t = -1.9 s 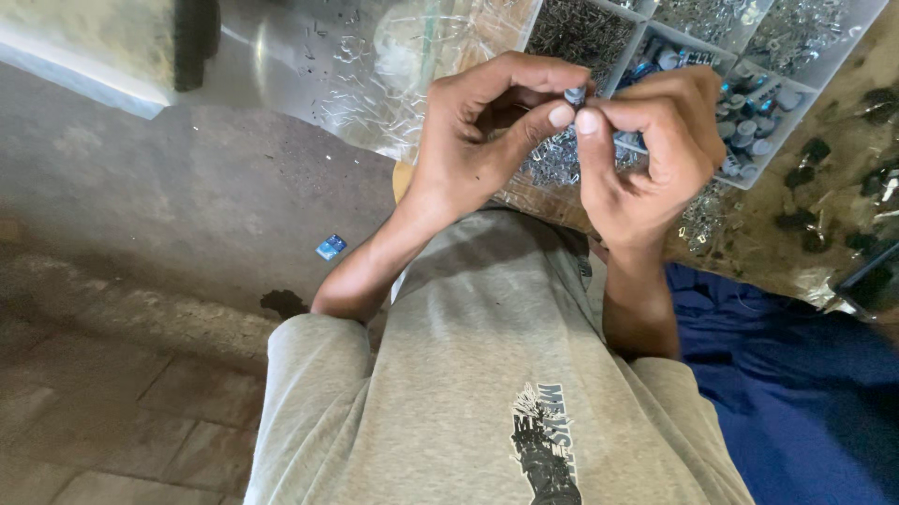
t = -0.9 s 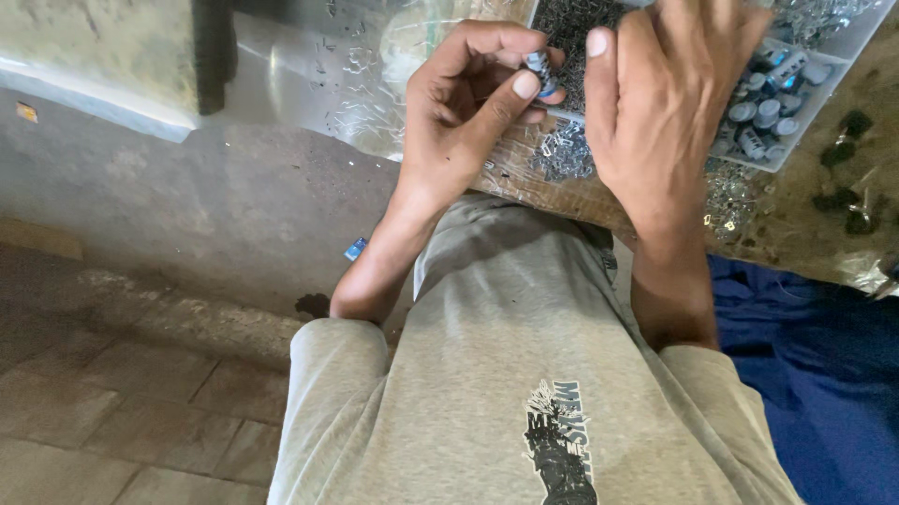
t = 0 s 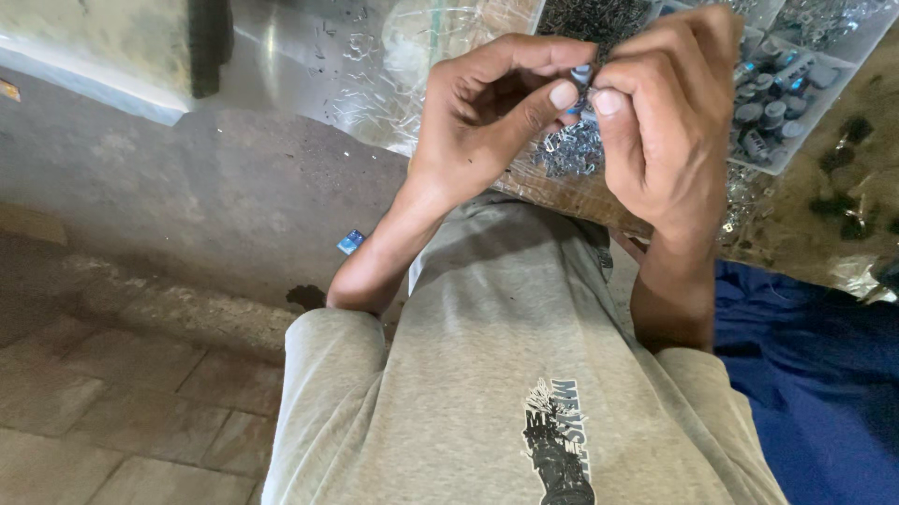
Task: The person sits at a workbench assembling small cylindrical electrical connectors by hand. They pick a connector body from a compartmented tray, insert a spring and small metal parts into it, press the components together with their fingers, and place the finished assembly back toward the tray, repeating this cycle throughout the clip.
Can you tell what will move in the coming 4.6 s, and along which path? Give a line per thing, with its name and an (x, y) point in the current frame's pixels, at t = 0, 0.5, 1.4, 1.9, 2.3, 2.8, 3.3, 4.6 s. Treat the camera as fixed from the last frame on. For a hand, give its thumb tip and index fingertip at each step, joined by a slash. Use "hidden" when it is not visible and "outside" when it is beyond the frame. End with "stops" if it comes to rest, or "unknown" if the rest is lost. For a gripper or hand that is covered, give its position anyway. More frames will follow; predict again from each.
grey slotted cylinder with blue end: (579, 88) (586, 93) (578, 87) (573, 89) (571, 88) (553, 102) (550, 106) (568, 255)
bunch of black-headed keys on a ring: (841, 213) (841, 213) (841, 213) (841, 213) (841, 213) (841, 213) hidden (811, 233)
left hand: (569, 94)/(577, 58) (575, 106)/(588, 72) (562, 94)/(568, 57) (564, 92)/(571, 60) (559, 94)/(565, 63) (540, 102)/(545, 72) (537, 112)/(542, 81) (556, 255)/(570, 234)
right hand: (594, 86)/(608, 85) (586, 95)/(609, 94) (607, 71)/(615, 84) (591, 72)/(613, 85) (575, 83)/(614, 91) (895, 218)/(870, 207) unknown

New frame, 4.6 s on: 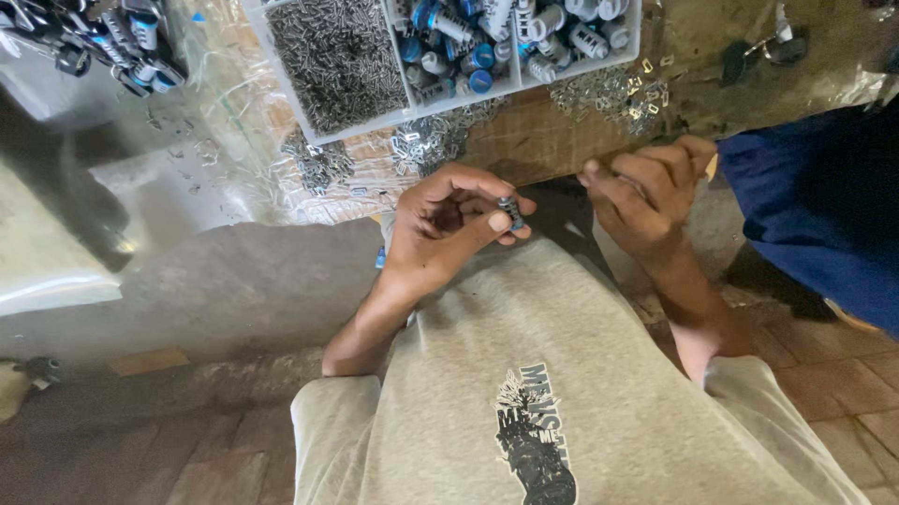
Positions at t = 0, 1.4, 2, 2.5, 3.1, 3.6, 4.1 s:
grey slotted cylinder with blue end: (511, 213) (516, 207) (522, 197) (457, 207) (486, 205) (484, 192) (377, 215)
left hand: (501, 219)/(503, 192) (510, 217)/(518, 186) (506, 209)/(507, 185) (455, 211)/(451, 185) (479, 218)/(478, 186) (487, 207)/(484, 176) (375, 218)/(367, 199)
right hand: (578, 173)/(590, 164) (559, 176)/(567, 181) (512, 207)/(538, 190) (514, 187)/(516, 180) (497, 200)/(496, 197) (486, 198)/(519, 217) (431, 199)/(409, 149)

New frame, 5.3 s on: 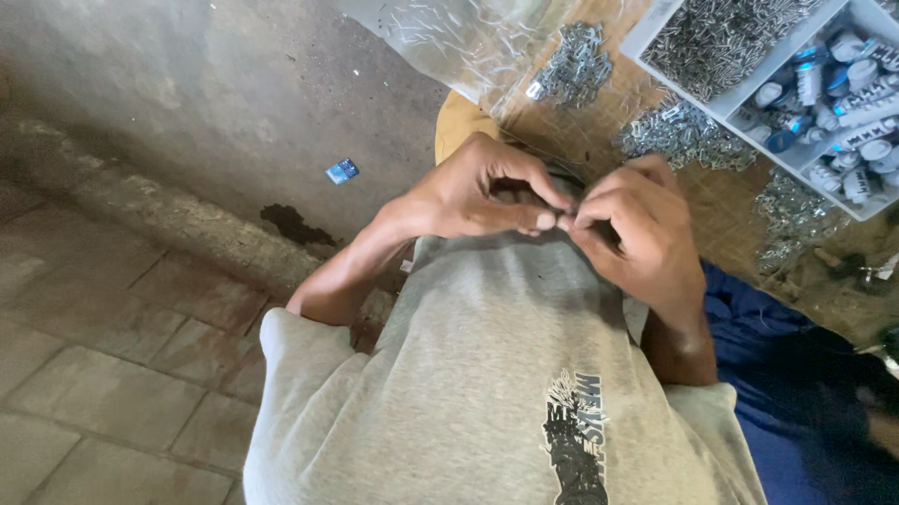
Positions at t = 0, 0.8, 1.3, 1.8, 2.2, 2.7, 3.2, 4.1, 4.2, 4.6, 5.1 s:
grey slotted cylinder with blue end: (560, 216) (561, 194) (528, 156) (544, 159) (569, 180) (583, 261) (601, 235) (628, 249) (622, 244) (629, 225) (626, 235)
bunch of black-headed keys on a ring: (853, 268) (853, 268) (853, 268) (853, 268) (853, 268) (853, 268) (853, 268) (715, 251) (700, 249) (645, 242) (651, 245)
left hand: (551, 210)/(566, 194) (554, 193)/(572, 171) (525, 162)/(532, 138) (538, 162)/(548, 135) (559, 183)/(577, 155) (572, 266)/(591, 247) (596, 251)/(597, 223) (590, 248)/(627, 237) (591, 245)/(627, 230) (611, 240)/(632, 214) (607, 249)/(630, 224)
right hand: (562, 214)/(588, 213) (565, 194)/(581, 205) (547, 170)/(573, 121) (576, 168)/(585, 174) (587, 182)/(598, 192) (595, 281)/(632, 260) (825, 270)/(845, 284) (590, 244)/(640, 183) (599, 247)/(653, 188) (613, 245)/(651, 213) (630, 246)/(660, 211)

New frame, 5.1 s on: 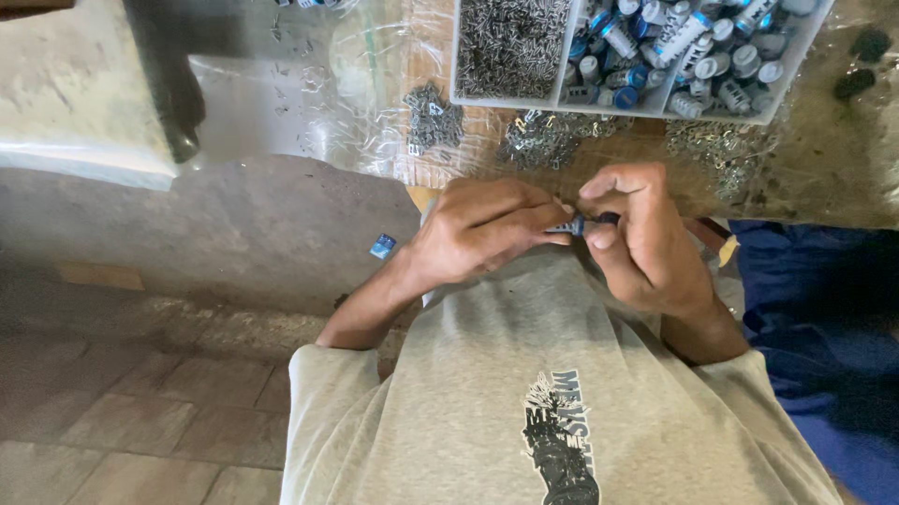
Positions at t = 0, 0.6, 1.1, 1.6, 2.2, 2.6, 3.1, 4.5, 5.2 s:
grey slotted cylinder with blue end: (566, 224) (499, 162) (515, 181) hidden hidden hidden hidden hidden hidden
bunch of black-headed keys on a ring: (607, 220) (574, 178) (595, 183) (700, 179) (854, 174) stops
grey slotted cylinder with blue end: hidden hidden hidden hidden (612, 59) (394, 68) (475, 48) (533, 58) (534, 67)
left hand: (558, 243)/(560, 214) (509, 184)/(502, 150) (520, 200)/(517, 171) (623, 134)/(642, 106) (613, 73)/(613, 31) (422, 68)/(392, 57) (490, 72)/(463, 19) (525, 79)/(522, 45) (520, 78)/(515, 38)
right hand: (585, 229)/(600, 185) (610, 206)/(606, 153) (660, 198)/(674, 176) unknown

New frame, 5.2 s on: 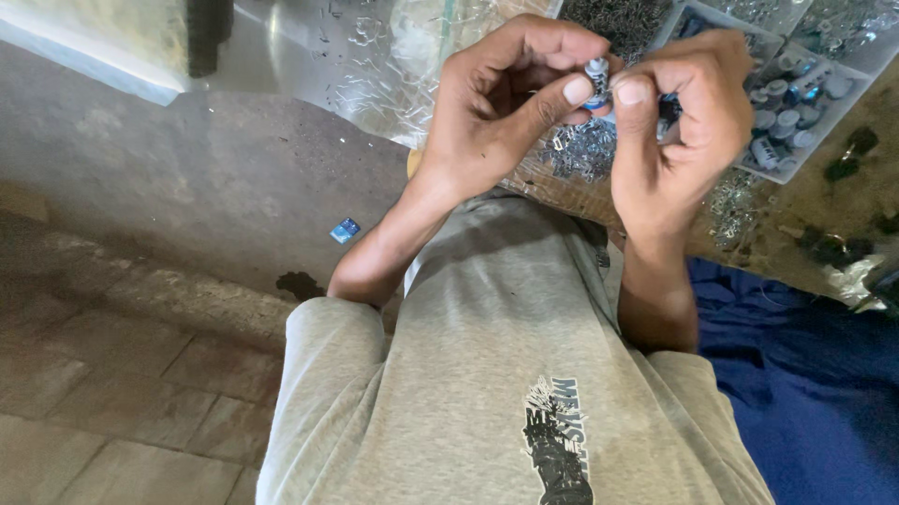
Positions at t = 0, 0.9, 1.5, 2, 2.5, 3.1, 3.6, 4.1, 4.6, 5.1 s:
grey slotted cylinder with blue end: (597, 84) (528, 51) (589, 67) (593, 84) (592, 86) (583, 71) (585, 65) (537, 117) (570, 234) (590, 249)
left hand: (580, 91)/(587, 52) (514, 55)/(511, 29) (573, 71)/(579, 40) (579, 86)/(589, 52) (578, 91)/(586, 58) (568, 75)/(574, 40) (565, 65)/(574, 38) (526, 121)/(527, 95) (562, 234)/(570, 209) (578, 250)/(596, 229)
right hand: (617, 68)/(630, 85) (633, 58)/(639, 38) (620, 54)/(625, 69) (633, 72)/(635, 81) (612, 72)/(636, 89) (612, 78)/(618, 82) (666, 95)/(671, 62) (741, 277)/(750, 253) (602, 249)/(624, 238) (607, 253)/(622, 252)

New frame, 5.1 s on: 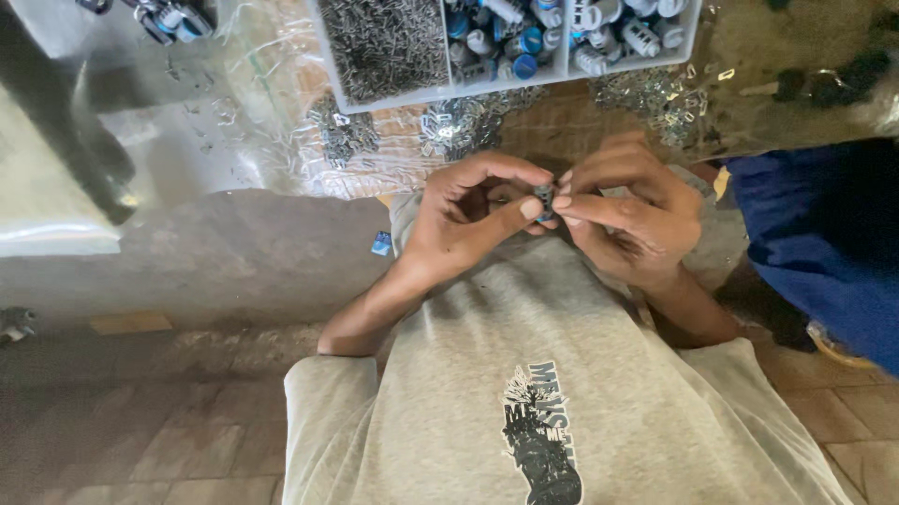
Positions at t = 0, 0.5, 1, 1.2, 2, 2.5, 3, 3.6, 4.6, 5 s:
grey slotted cylinder with blue end: (544, 202) (546, 196) (532, 197) (528, 198) (529, 201) (507, 229) (505, 205) (509, 207) (500, 201) (507, 203)
left hand: (532, 208)/(541, 178) (546, 213)/(555, 185) (530, 202)/(537, 175) (522, 199)/(530, 173) (527, 209)/(532, 184) (504, 241)/(510, 218) (500, 216)/(503, 192) (501, 210)/(508, 186) (490, 203)/(494, 175) (503, 219)/(507, 196)
right hand: (557, 202)/(565, 197) (549, 213)/(576, 219) (573, 181)/(604, 131) (573, 184)/(586, 164) (541, 202)/(544, 203) (520, 227)/(535, 161) (512, 215)/(519, 209) (517, 210)/(530, 205) (528, 191)/(537, 188) (513, 215)/(532, 199)

